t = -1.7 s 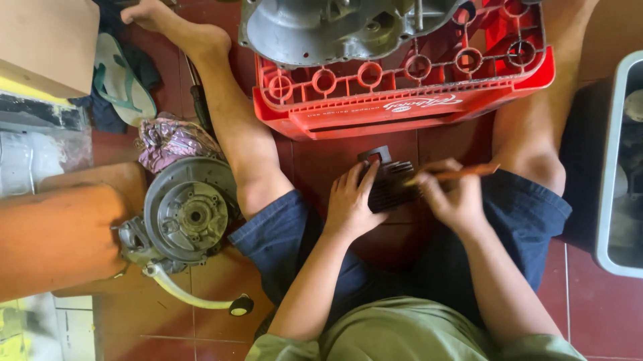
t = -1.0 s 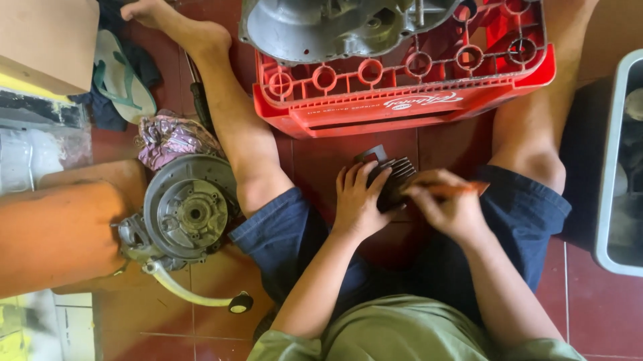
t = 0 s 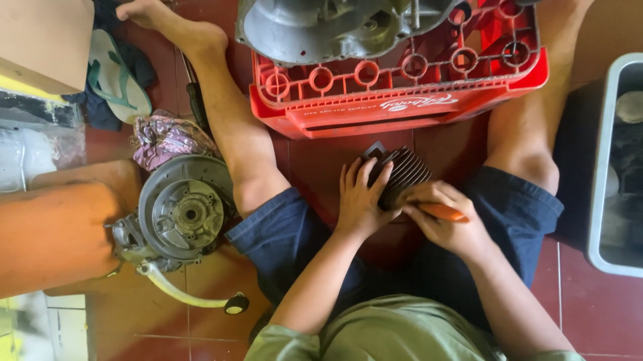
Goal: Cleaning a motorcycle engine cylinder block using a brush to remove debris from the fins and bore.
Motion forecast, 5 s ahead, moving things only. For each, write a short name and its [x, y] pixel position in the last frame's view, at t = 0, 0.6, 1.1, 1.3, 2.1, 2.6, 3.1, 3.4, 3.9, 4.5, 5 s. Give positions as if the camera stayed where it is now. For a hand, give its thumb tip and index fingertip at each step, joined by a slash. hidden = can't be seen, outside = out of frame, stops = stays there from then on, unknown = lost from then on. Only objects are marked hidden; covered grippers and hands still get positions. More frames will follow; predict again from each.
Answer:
dark finned engine cylinder block: [397, 178] [390, 178] [392, 179] [394, 180] [394, 180] [388, 179] [370, 181] [369, 182] [370, 181] [388, 175] [390, 179]
orange-handled paintbrush: [429, 209] [452, 203] [462, 188] [458, 205] [452, 166] [451, 171] [429, 175] [434, 169] [449, 169] [458, 167] [457, 164]
left hand: [398, 206]/[393, 161] [392, 211]/[390, 164] [390, 210]/[392, 167] [395, 206]/[391, 168] [410, 207]/[405, 161] [403, 200]/[389, 161] [372, 209]/[368, 158] [379, 210]/[369, 163] [379, 211]/[369, 164] [404, 199]/[391, 155] [413, 206]/[416, 164]
right hand: [401, 207]/[408, 204] [420, 192]/[427, 190] [436, 185]/[441, 182] [418, 196]/[423, 194] [447, 153]/[441, 162] [446, 159]/[441, 164] [414, 171]/[410, 177] [428, 162]/[418, 173] [425, 173]/[433, 170] [453, 156]/[446, 167] [454, 153]/[444, 163]

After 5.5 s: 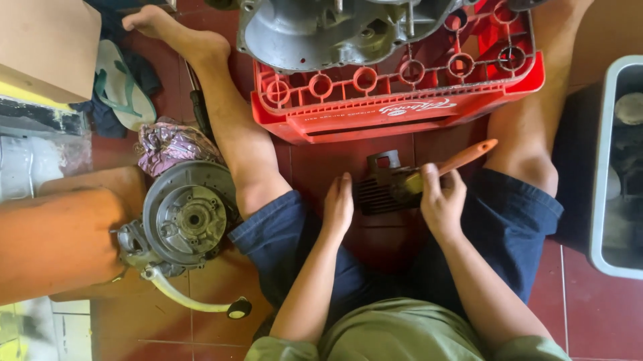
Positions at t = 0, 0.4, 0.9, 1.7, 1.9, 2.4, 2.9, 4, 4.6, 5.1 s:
dark finned engine cylinder block: [386, 189] [389, 188] [394, 181] [390, 181] [393, 181] [391, 177] [391, 172] [388, 168] [387, 161] [378, 174]
orange-handled paintbrush: [445, 168] [459, 158] [480, 170] [462, 191] [452, 204] [440, 212] [439, 203] [438, 214] [445, 198] [424, 199]
left hand: [351, 172]/[345, 175] [358, 188]/[356, 191] [398, 196]/[386, 168] [392, 193]/[373, 172] [400, 197]/[384, 150] [400, 176]/[383, 146] [394, 156]/[372, 141] [390, 146]/[371, 138] [363, 159]/[353, 153] [356, 160]/[355, 161]
right hand: [428, 166]/[426, 172] [455, 152]/[444, 154] [445, 167]/[454, 160] [425, 193]/[429, 185] [414, 208]/[417, 201] [415, 210]/[418, 207] [419, 192]/[415, 192] [414, 199]/[411, 199] [417, 185]/[416, 182] [402, 194]/[401, 188]

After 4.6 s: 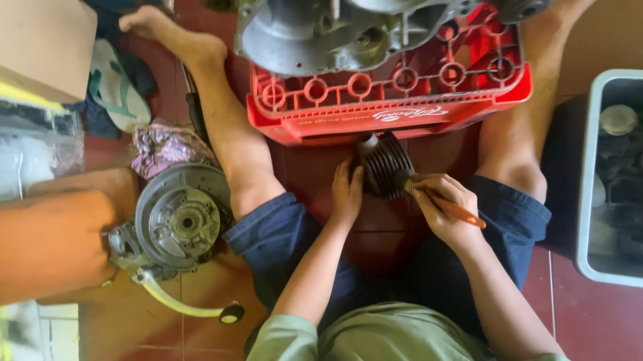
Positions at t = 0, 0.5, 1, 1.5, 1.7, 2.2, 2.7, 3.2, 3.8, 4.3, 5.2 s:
dark finned engine cylinder block: [384, 166] [375, 179] [381, 183] [383, 180] [384, 184] [389, 180] [387, 187] [386, 184] [388, 188] [389, 185] [385, 188]
orange-handled paintbrush: [442, 203] [422, 203] [431, 187] [436, 188] [437, 180] [438, 205] [442, 178] [439, 165] [428, 149] [448, 143] [428, 174]
left hand: [361, 164]/[351, 158] [353, 165]/[353, 166] [359, 161]/[353, 157] [369, 170]/[364, 162] [375, 175]/[375, 165] [377, 170]/[377, 160] [379, 176]/[382, 167] [368, 167]/[379, 165] [376, 172]/[378, 166] [369, 170]/[359, 153] [369, 165]/[363, 156]
right hand: [415, 190]/[414, 186] [401, 198]/[400, 192] [394, 187]/[403, 184] [407, 172]/[410, 178] [406, 179]/[415, 175] [404, 187]/[418, 194] [411, 179]/[418, 175] [405, 156]/[415, 159] [395, 148]/[409, 146] [409, 149]/[421, 149] [388, 175]/[396, 172]

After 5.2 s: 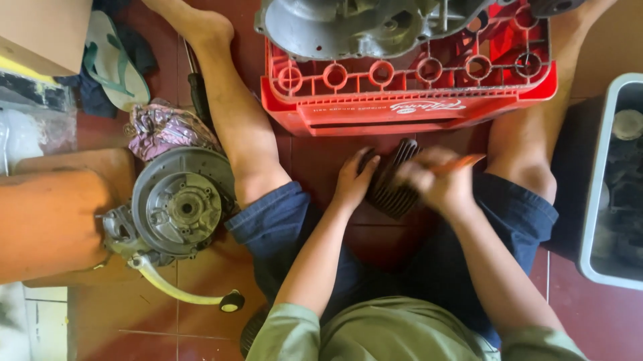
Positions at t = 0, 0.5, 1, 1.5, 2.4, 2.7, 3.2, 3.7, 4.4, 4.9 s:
dark finned engine cylinder block: [392, 182] [394, 180] [364, 167] [365, 167] [371, 168] [371, 168] [372, 171] [378, 175] [380, 179] [385, 181]
orange-handled paintbrush: [440, 169] [450, 193] [456, 181] [423, 166] [419, 201] [427, 188] [447, 178] [443, 184] [437, 195] [459, 181]
left hand: [378, 158]/[371, 148] [376, 165]/[368, 154] [378, 172]/[369, 152] [371, 179]/[356, 144] [362, 203]/[362, 146] [367, 205]/[360, 143] [374, 202]/[378, 154] [381, 209]/[385, 152] [375, 201]/[387, 160] [374, 207]/[391, 157]
right hand: [399, 169]/[407, 166] [412, 178]/[421, 178] [420, 174]/[425, 175] [397, 160]/[400, 158] [394, 205]/[395, 199] [400, 182]/[404, 178] [420, 172]/[423, 170] [417, 178]/[420, 177] [414, 200]/[414, 196] [434, 174]/[434, 175]

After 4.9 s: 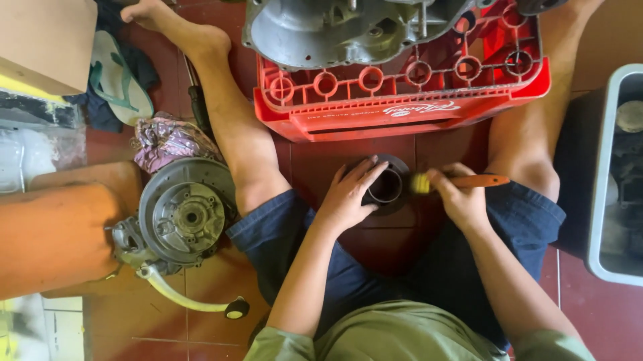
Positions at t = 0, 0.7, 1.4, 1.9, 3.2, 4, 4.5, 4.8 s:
dark finned engine cylinder block: [382, 185] [385, 185] [385, 185] [386, 188] [386, 188] [395, 193] [399, 190] [395, 192]
orange-handled paintbrush: [457, 182] [453, 202] [443, 209] [417, 190] [412, 184] [421, 188] [432, 183] [410, 188]
left hand: [373, 210]/[387, 160] [374, 209]/[392, 160] [378, 210]/[381, 155] [379, 206]/[384, 165] [383, 207]/[385, 166] [394, 214]/[388, 161] [398, 209]/[391, 171] [394, 219]/[400, 167]
right hand: [431, 176]/[432, 176] [428, 192]/[429, 190] [415, 201]/[417, 199] [406, 189]/[411, 183] [423, 172]/[413, 178] [436, 173]/[424, 181] [433, 173]/[429, 178] [394, 184]/[400, 183]

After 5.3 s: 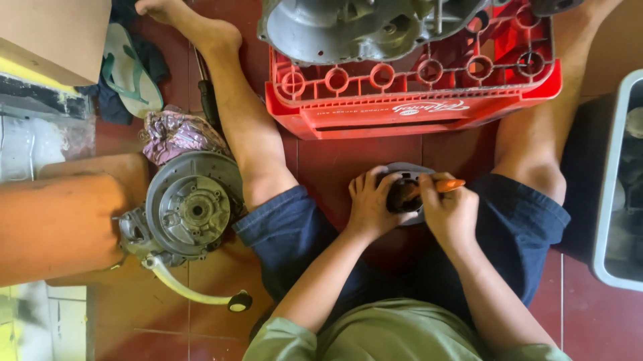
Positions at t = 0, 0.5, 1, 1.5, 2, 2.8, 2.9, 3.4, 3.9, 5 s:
orange-handled paintbrush: [431, 189] [430, 188] [431, 190] [422, 195] [426, 194] [424, 190] [428, 192] [415, 199] [423, 192] [422, 194]
left hand: [409, 216]/[401, 174] [413, 218]/[402, 180] [414, 221]/[410, 180] [395, 223]/[402, 183] [402, 223]/[410, 183] [404, 220]/[400, 179] [406, 220]/[395, 179] [393, 209]/[398, 177] [406, 222]/[409, 177] [404, 215]/[406, 163]
right hand: [423, 179]/[426, 182] [420, 181]/[425, 186] [418, 184]/[428, 184] [406, 191]/[411, 193] [414, 186]/[421, 189] [411, 184]/[420, 187] [416, 185]/[424, 187] [401, 195]/[404, 195] [403, 190]/[409, 188] [405, 191]/[408, 188]

